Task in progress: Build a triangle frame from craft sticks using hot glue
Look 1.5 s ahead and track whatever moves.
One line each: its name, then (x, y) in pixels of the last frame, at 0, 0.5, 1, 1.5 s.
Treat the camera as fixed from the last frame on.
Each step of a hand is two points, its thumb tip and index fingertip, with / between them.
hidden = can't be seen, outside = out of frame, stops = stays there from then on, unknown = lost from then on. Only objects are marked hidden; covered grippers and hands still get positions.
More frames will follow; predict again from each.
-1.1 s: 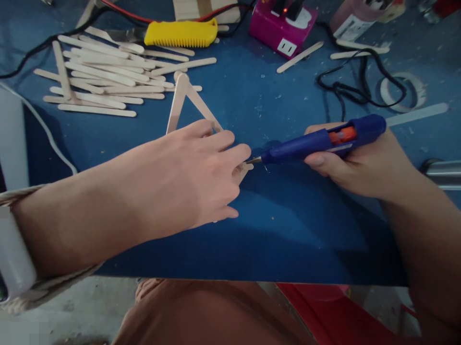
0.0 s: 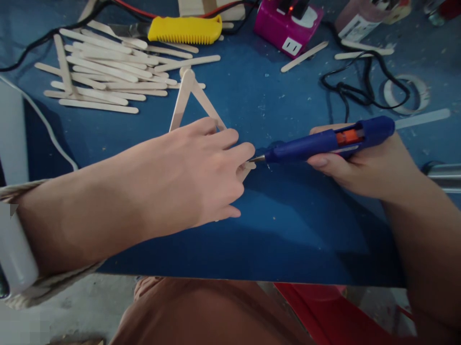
left hand: (232, 202)/(229, 174) (233, 201)/(230, 174) (233, 201)/(227, 178) (238, 210)/(226, 178)
right hand: (304, 162)/(317, 160) (305, 161)/(329, 164) (307, 163)/(304, 154) (309, 163)/(319, 160)

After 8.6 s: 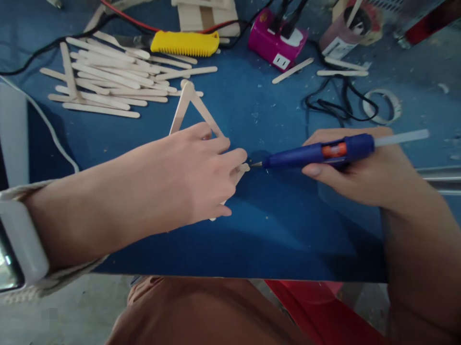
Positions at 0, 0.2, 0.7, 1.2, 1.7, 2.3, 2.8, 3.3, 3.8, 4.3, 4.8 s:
blue hot glue gun: (323, 153) (324, 154) (358, 101) (358, 91) (375, 91) stops
left hand: (225, 204)/(228, 182) (226, 204)/(230, 178) (219, 201)/(229, 172) (219, 200)/(231, 171) (219, 206)/(230, 172) (226, 211)/(228, 176) (225, 212)/(228, 179) (225, 197)/(223, 188) (212, 211)/(226, 193) (211, 219)/(223, 197) (212, 214)/(221, 194)
right hand: (288, 173)/(309, 162) (294, 170)/(313, 162) (325, 108)/(341, 103) (323, 104)/(354, 97) outside (258, 167)/(259, 165) (256, 161)/(253, 160) (258, 161)/(253, 162) (261, 157)/(255, 162) stops

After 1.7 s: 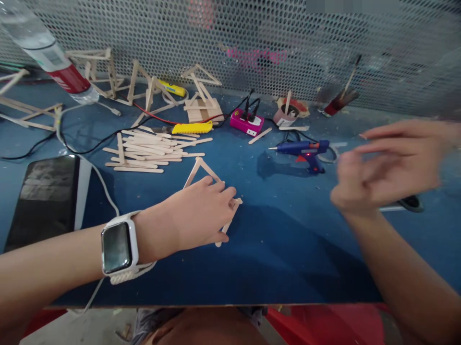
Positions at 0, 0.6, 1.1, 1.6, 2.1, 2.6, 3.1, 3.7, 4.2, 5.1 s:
left hand: (223, 235)/(229, 205) (229, 239)/(227, 208) (228, 239)/(228, 211) (227, 226)/(225, 218) (218, 240)/(228, 223) (217, 248)/(225, 227) (217, 243)/(223, 224) (229, 226)/(222, 225) (231, 228)/(231, 218) (230, 230)/(233, 218)
right hand: (332, 151)/(350, 146) (248, 200)/(248, 199) (246, 196)/(243, 195) (247, 195)/(244, 197) (249, 193)/(245, 196) (250, 193)/(246, 196) (249, 193)/(245, 197) (250, 193)/(241, 193) (250, 193)/(242, 196) (249, 194)/(243, 198)

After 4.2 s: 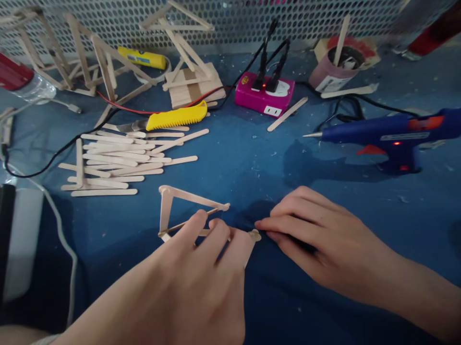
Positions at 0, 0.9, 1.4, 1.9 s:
left hand: (239, 284)/(240, 257) (238, 286)/(244, 256) (238, 286)/(242, 261) (233, 298)/(236, 260)

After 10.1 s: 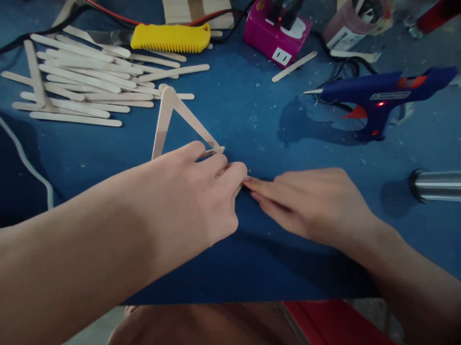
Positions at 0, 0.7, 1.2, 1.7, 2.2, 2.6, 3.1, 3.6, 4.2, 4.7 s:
left hand: (208, 216)/(220, 200) (215, 207)/(218, 198) (212, 209)/(221, 197) unknown
right hand: (257, 190)/(241, 186) (254, 190)/(247, 181) (270, 172)/(274, 164) (281, 152)/(278, 166) (284, 157)/(285, 170) (282, 150)/(280, 159) (297, 147)/(291, 170) (274, 165)/(285, 163) (275, 154)/(277, 151) (275, 153)/(277, 154)

